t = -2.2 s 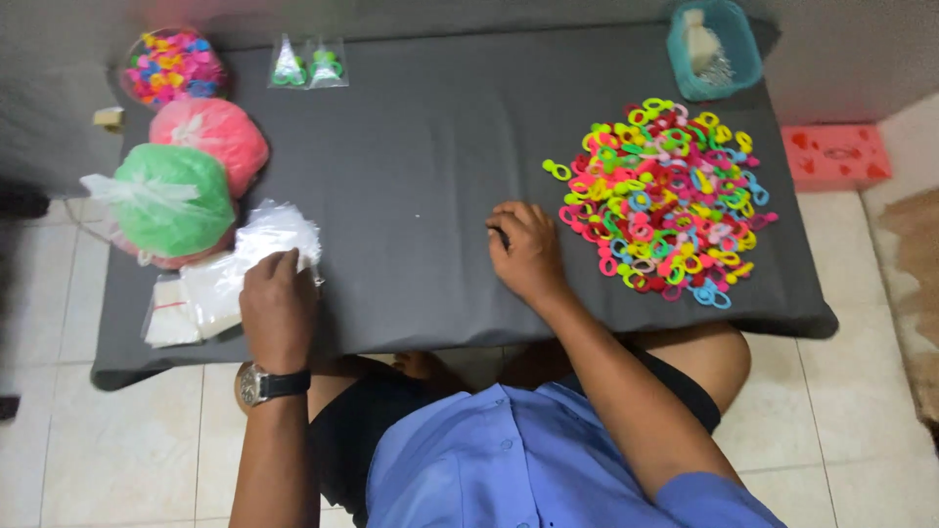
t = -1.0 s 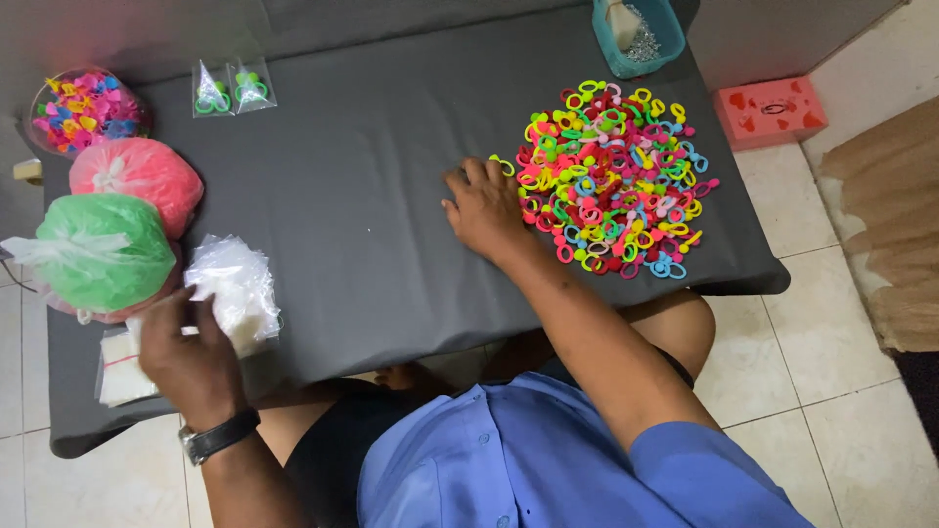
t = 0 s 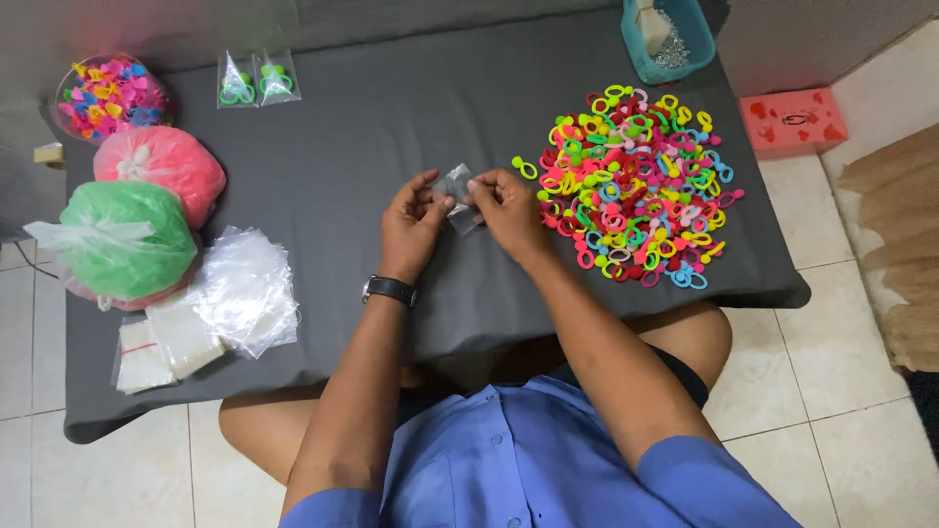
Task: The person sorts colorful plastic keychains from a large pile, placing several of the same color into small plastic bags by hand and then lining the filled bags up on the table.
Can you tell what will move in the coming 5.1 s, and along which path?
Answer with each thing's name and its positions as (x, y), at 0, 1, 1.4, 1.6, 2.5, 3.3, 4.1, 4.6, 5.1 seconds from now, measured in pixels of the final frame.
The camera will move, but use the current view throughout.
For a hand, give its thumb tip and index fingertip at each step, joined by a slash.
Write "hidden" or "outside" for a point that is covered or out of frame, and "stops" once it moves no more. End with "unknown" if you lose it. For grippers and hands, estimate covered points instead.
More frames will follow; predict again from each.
small clear plastic bag: (461, 198) (463, 225) (466, 216) (464, 215) (457, 202) (465, 192) (480, 186) (488, 195) (494, 201)
green ring keychain: hidden hidden hidden hidden hidden hidden (627, 129) (522, 189) (515, 193)
left hand: (449, 201)/(434, 171) (451, 202)/(455, 193) (459, 207)/(453, 188) (456, 206)/(453, 189) (447, 204)/(433, 170) (477, 205)/(457, 162) (472, 209)/(464, 166) (472, 208)/(479, 170) (467, 209)/(494, 177)
right hand: (470, 184)/(470, 187) (465, 208)/(466, 198) (475, 202)/(476, 194) (474, 199)/(476, 196) (475, 199)/(476, 195) (471, 189)/(462, 177) (633, 137)/(636, 120) (526, 197)/(524, 182) (515, 203)/(516, 183)

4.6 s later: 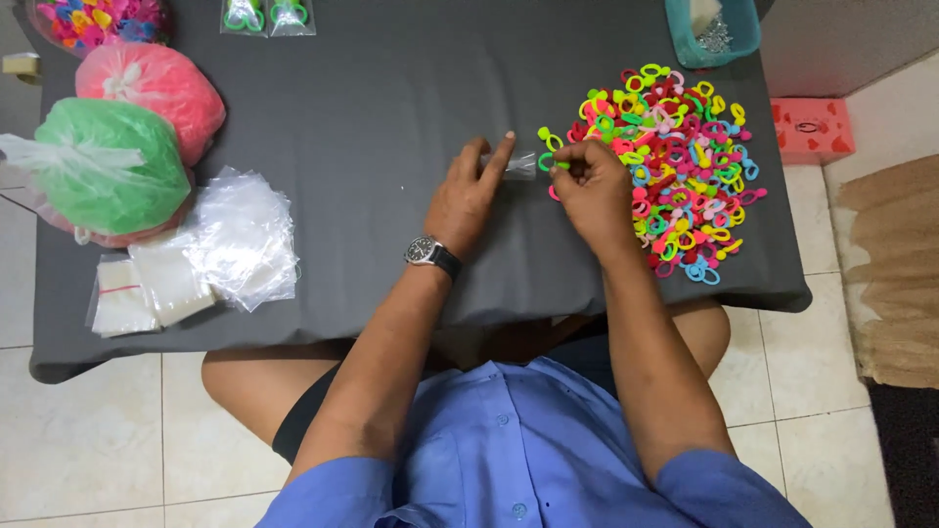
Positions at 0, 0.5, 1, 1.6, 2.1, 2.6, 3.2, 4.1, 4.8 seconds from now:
small clear plastic bag: (516, 166) (524, 172) (521, 161) (498, 155) (479, 158) (486, 160) (486, 162) (469, 148) (472, 151)
green ring keychain: (553, 163) (544, 166) (543, 160) (517, 147) (494, 152) (482, 164) (479, 166) (454, 153) (470, 173)
left hand: (496, 178)/(511, 137) (492, 178)/(528, 146) (489, 180)/(511, 136) (497, 184)/(492, 128) (494, 181)/(482, 139) (492, 182)/(480, 140) (493, 178)/(485, 136) (469, 154)/(469, 148) (474, 151)/(474, 145)
right hand: (556, 172)/(556, 155) (543, 177)/(546, 156) (546, 169)/(547, 151) (523, 161)/(513, 134) (498, 160)/(487, 137) (495, 161)/(495, 137) (495, 159)/(490, 116) (629, 369)/(563, 364) (613, 151)/(622, 129)

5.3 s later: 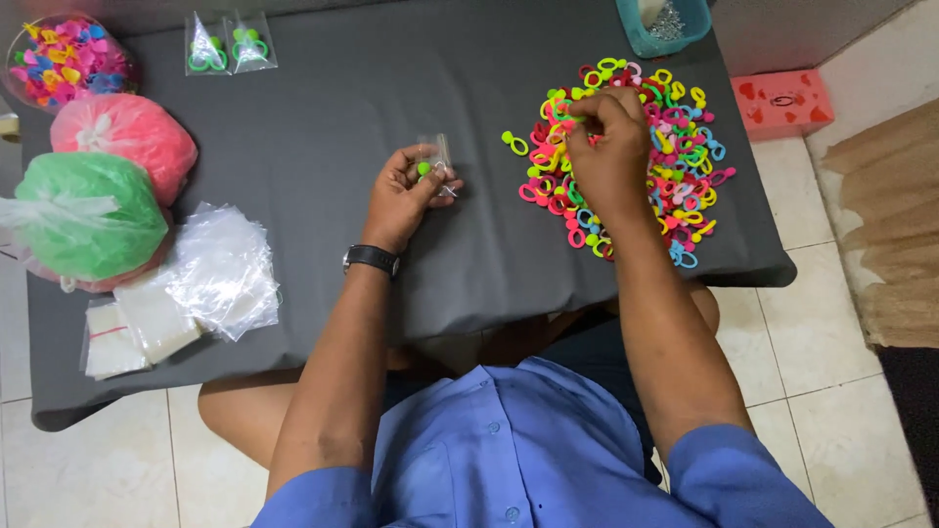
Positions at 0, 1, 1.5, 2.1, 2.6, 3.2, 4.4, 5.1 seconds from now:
small clear plastic bag: (434, 163) (459, 174) (460, 168) (459, 172) (458, 173) (456, 166) (322, 80) (290, 24)
green ring keychain: (424, 172) (445, 177) (446, 172) (444, 172) (445, 169) (440, 166) (312, 90) (284, 35)
green ring keychain: (569, 111) (471, 156) (471, 160) (467, 170) (461, 181) (455, 183) (332, 96) (299, 31)
left hand: (442, 171)/(437, 153) (460, 189)/(455, 160) (453, 181)/(453, 155) (451, 180)/(452, 157) (446, 172)/(449, 156) (440, 172)/(442, 153) (324, 101)/(299, 78) (361, 84)/(324, 48)
right hand: (583, 126)/(568, 111) (478, 160)/(465, 140) (476, 168)/(459, 124) (474, 171)/(460, 118) (468, 179)/(454, 129) (468, 179)/(464, 119) (450, 211)/(444, 171) (452, 202)/(444, 169)

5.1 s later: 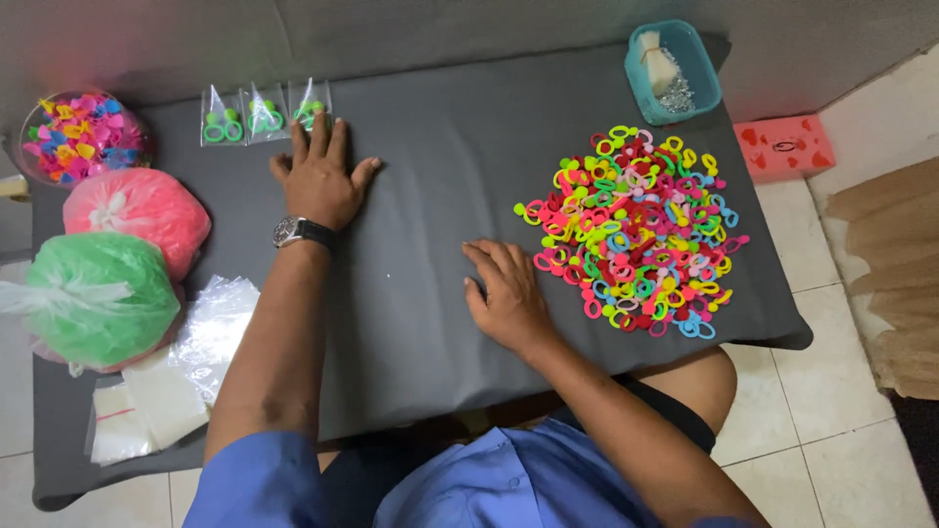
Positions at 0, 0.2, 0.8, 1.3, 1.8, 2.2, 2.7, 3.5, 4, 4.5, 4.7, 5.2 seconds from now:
small clear plastic bag: hidden hidden hidden hidden hidden (233, 364) (260, 322) (473, 269) (478, 279) (476, 256) (469, 260) (470, 261)
left hand: (377, 158)/(341, 122) (374, 153)/(336, 120) (374, 247)/(357, 210) (266, 354)/(239, 338) (229, 356)/(225, 348) (232, 357)/(229, 364) (235, 314)/(215, 306) (462, 272)/(459, 263) (472, 272)/(469, 260) (487, 269)/(470, 227) (489, 283)/(475, 231) (493, 285)/(469, 228)
right hand: (470, 279)/(462, 248) (469, 279)/(462, 249) (466, 284)/(460, 260) (468, 284)/(463, 264) (470, 286)/(464, 270) (470, 288)/(464, 271) (468, 288)/(462, 278) (495, 270)/(501, 251) (492, 267)/(495, 262) (499, 251)/(495, 248) (482, 265)/(474, 260) (498, 261)/(479, 250)

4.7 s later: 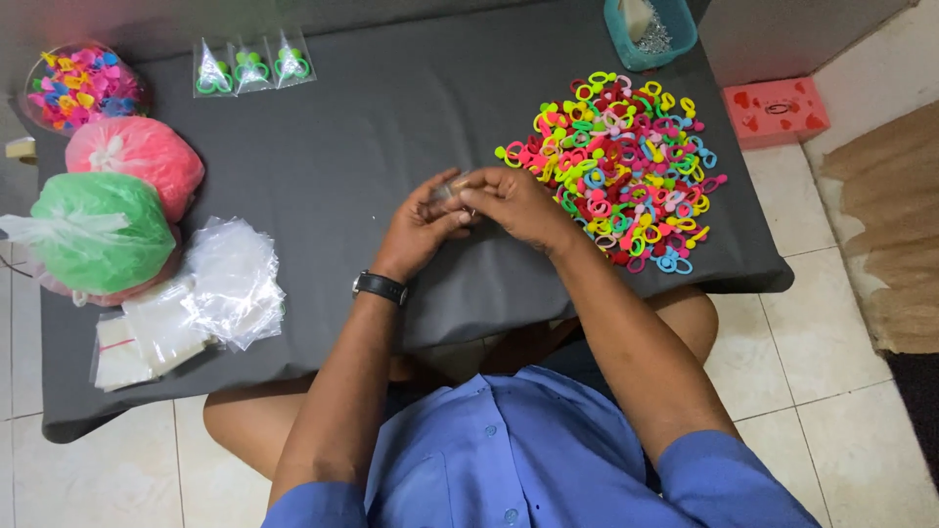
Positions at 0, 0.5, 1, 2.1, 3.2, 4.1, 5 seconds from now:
small clear plastic bag: (449, 192) (451, 194) (441, 174) (435, 164) stops
green ring keychain: hidden hidden hidden (606, 135) (671, 128) (678, 167) (646, 135)
left hand: (470, 217)/(457, 169) (474, 219)/(449, 162) (440, 198)/(414, 157) (436, 190)/(418, 152) stops
right hand: (460, 190)/(452, 188) (477, 191)/(459, 182) (581, 105)/(576, 92) (622, 132)/(621, 115) (665, 139)/(668, 122) (676, 179)/(673, 161) (656, 135)/(644, 117)

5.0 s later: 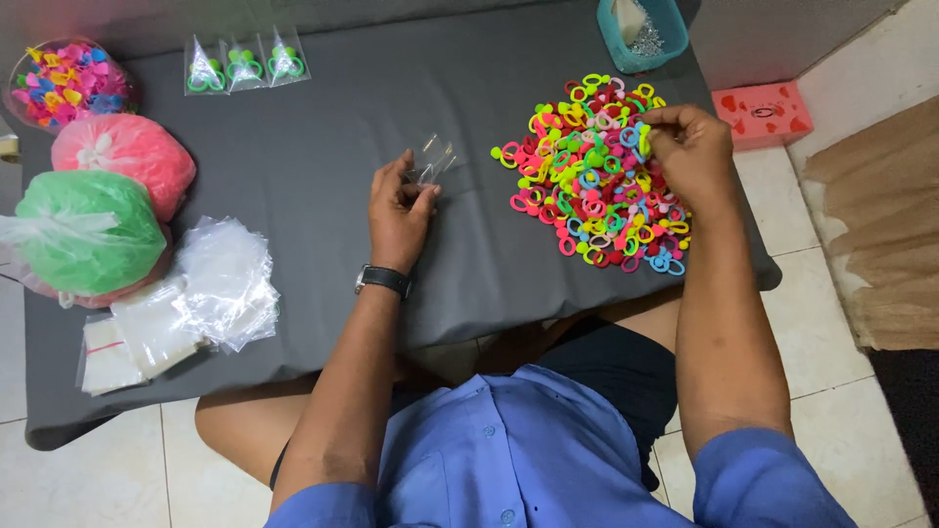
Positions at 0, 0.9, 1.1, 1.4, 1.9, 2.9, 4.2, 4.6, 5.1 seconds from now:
small clear plastic bag: (433, 161) (442, 168) (448, 171) (438, 176) (439, 193) (437, 185) (450, 190) (451, 195) (451, 203)
green ring keychain: (644, 135) (578, 134) (490, 155) (455, 165) (437, 187) (425, 197) (436, 192) (439, 197) (443, 197)
green ring keychain: hidden hidden hidden hidden hidden hidden (491, 164) (465, 176) (457, 207)
left hand: (436, 189)/(411, 152) (440, 192)/(415, 153) (445, 201)/(423, 158) (448, 205)/(417, 156) (444, 204)/(428, 166) (445, 208)/(437, 178) (439, 198)/(441, 184) (445, 203)/(445, 187) (448, 203)/(448, 187)
right hand: (654, 135)/(643, 117) (588, 142)/(590, 115) (503, 162)/(499, 141) (463, 168)/(455, 150) (444, 187)/(439, 167) (443, 195)/(437, 150) (502, 168)/(497, 144) (474, 178)/(466, 158) (466, 201)/(457, 193)

